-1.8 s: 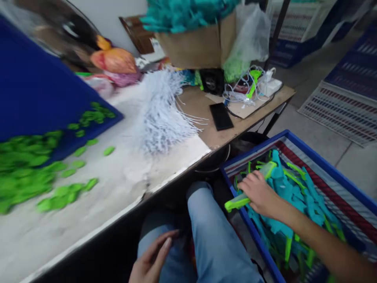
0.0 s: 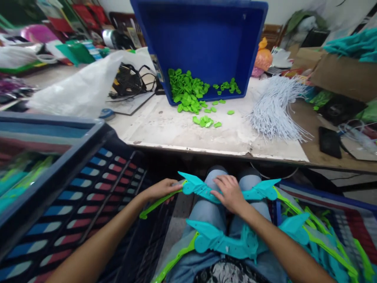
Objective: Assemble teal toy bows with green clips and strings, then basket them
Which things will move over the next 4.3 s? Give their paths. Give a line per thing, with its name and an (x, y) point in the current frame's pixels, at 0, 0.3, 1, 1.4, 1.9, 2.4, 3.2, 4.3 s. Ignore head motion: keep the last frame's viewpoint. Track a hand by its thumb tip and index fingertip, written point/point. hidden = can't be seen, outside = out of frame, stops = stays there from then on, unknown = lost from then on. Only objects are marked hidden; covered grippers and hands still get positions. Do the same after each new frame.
teal toy bow with green tips: (231, 193) (230, 195) (229, 185) (230, 185) (230, 186) (229, 186) (232, 187) (234, 190)
small green clip: hidden hidden (236, 137) (235, 138) (230, 184) (230, 186) (232, 186) hidden
small green clip: hidden hidden hidden hidden hidden hidden (209, 122) (234, 162)
left hand: (185, 185)/(179, 191) (211, 184)/(211, 174) (236, 195)/(235, 173) (230, 180)/(231, 170) (234, 173)/(233, 177) (232, 180)/(232, 174) (232, 183)/(233, 173) (239, 180)/(229, 184)
right hand: (210, 192)/(210, 181) (223, 155)/(221, 153) (241, 136)/(242, 139) (235, 139)/(234, 138) (232, 187)/(228, 184) (229, 187)/(229, 173) (211, 125)/(208, 123) (235, 166)/(233, 162)

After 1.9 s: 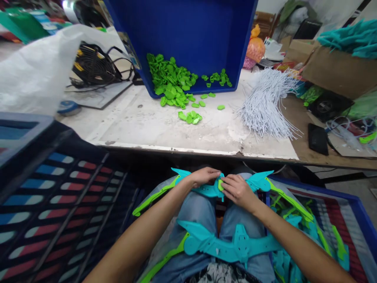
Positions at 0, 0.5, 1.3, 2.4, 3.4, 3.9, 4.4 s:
teal toy bow with green tips: (220, 187) (220, 187) (222, 188) (224, 192) (224, 195) (222, 181) (223, 181)
small green clip: hidden hidden (197, 118) (224, 163) (224, 202) hidden hidden
small green clip: hidden hidden hidden hidden hidden (199, 120) (229, 141)
left hand: (224, 175)/(223, 178) (223, 182)/(223, 175) (222, 185)/(223, 174) (229, 182)/(220, 186) (228, 197)/(225, 188) (216, 202)/(225, 192) (229, 236)/(223, 235)
right hand: (222, 190)/(218, 187) (219, 189)/(219, 174) (199, 122)/(195, 119) (225, 168)/(222, 164) (226, 204)/(224, 179) (198, 122)/(198, 121) (234, 135)/(233, 137)

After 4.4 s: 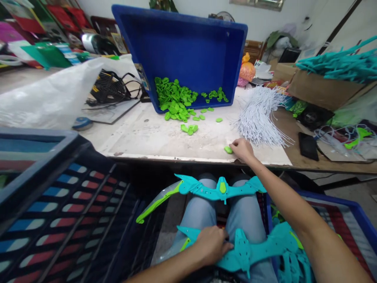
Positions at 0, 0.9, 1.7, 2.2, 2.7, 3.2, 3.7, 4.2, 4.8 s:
teal toy bow with green tips: (242, 250) (238, 231) (233, 227) (235, 228) (233, 234) (236, 234) (235, 233) (235, 233) (238, 241)
small green clip: (228, 149) (236, 228) (233, 233) (237, 227) hidden hidden hidden hidden hidden
small green clip: hidden hidden hidden (195, 128) (224, 164) (236, 239) (235, 239) (234, 245) hidden
left hand: (231, 244)/(226, 243) (241, 216)/(232, 221) (236, 227)/(233, 219) (231, 240)/(235, 215) (236, 243)/(229, 239) (239, 227)/(235, 231) (237, 242)/(233, 232) (240, 242)/(233, 235) (229, 247)/(238, 233)
right hand: (232, 144)/(231, 146) (238, 237)/(233, 228) (233, 240)/(229, 212) (195, 132)/(196, 125) (224, 167)/(219, 162) (237, 249)/(232, 237) (233, 246)/(235, 233) (233, 249)/(234, 227) (246, 239)/(240, 220)

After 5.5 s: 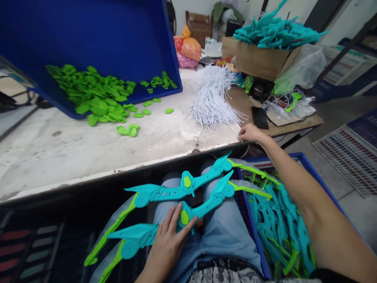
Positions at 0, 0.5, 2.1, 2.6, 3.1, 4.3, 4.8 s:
teal toy bow with green tips: (187, 184) (187, 184) (187, 184) (187, 184) (188, 182) (188, 182) (197, 178)
teal toy bow with green tips: (185, 217) (190, 218) (192, 221) (187, 223) (190, 240) stops
small green clip: (184, 217) (187, 233) stops
white string: hidden (256, 167) (255, 175) (239, 171) (240, 174) (196, 194) (203, 214)
white string: hidden hidden (214, 247) (238, 249) (238, 249) (238, 249) hidden
left hand: (181, 229)/(196, 217) (248, 223)/(251, 223) unknown
right hand: (240, 140)/(238, 139) (279, 204)/(278, 206) (277, 204)/(276, 206) (270, 178)/(268, 178) (269, 179)/(266, 181) (263, 182)/(266, 171) (169, 197)/(157, 190)

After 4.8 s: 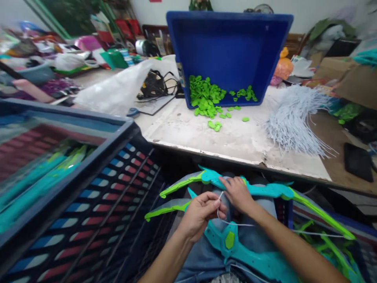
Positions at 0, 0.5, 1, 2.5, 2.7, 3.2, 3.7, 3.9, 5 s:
teal toy bow with green tips: (244, 187) (247, 185) (242, 187) (234, 203) (232, 201) (237, 201) (236, 204) (237, 204) (246, 202)
small green clip: hidden hidden hidden hidden (233, 197) (237, 198) (236, 200) (237, 201) (245, 201)
white string: (277, 229) (227, 199) (225, 194) (215, 211) (223, 214) (244, 222) (242, 225) (244, 224) hidden
left hand: (221, 200)/(217, 200) (173, 174)/(174, 178) (175, 166)/(176, 169) (180, 184)/(185, 182) (174, 170)/(184, 170) (170, 173)/(175, 171) (172, 173)/(173, 177) (171, 173)/(172, 178) (177, 192)/(181, 185)
right hand: (224, 190)/(218, 179) (234, 188)/(226, 183) (232, 188)/(226, 181) (197, 125)/(198, 129) (173, 171)/(173, 175) (178, 178)/(177, 182) (175, 175)/(169, 169) (173, 177)/(168, 178) (187, 179)/(187, 182)

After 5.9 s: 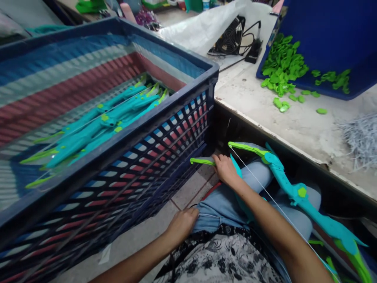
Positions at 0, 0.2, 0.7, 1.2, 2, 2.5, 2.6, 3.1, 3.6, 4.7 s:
teal toy bow with green tips: (253, 214) (260, 221) (265, 238) (262, 232) (261, 234) (258, 233) (257, 233) (244, 214) (249, 193) (265, 212)
white string: hidden (221, 213) (227, 223) (219, 210) (220, 208) (223, 205) (223, 205) (217, 180) (239, 203) (245, 196)
left hand: (195, 216)/(196, 221) (200, 200)/(195, 207) (212, 171)/(211, 172) (204, 151)/(207, 153) (207, 149)/(210, 150) (212, 148)/(212, 144) (213, 148)/(213, 144) (209, 149)/(211, 147) (218, 131)/(217, 136) (218, 134)/(217, 138)
right hand: (214, 165)/(212, 157) (211, 169)/(209, 159) (222, 170)/(219, 161) (221, 170)/(219, 160) (222, 169)/(220, 160) (220, 165)/(218, 156) (220, 156)/(217, 147) (227, 130)/(227, 134) (212, 152)/(208, 154) (219, 136)/(213, 136)

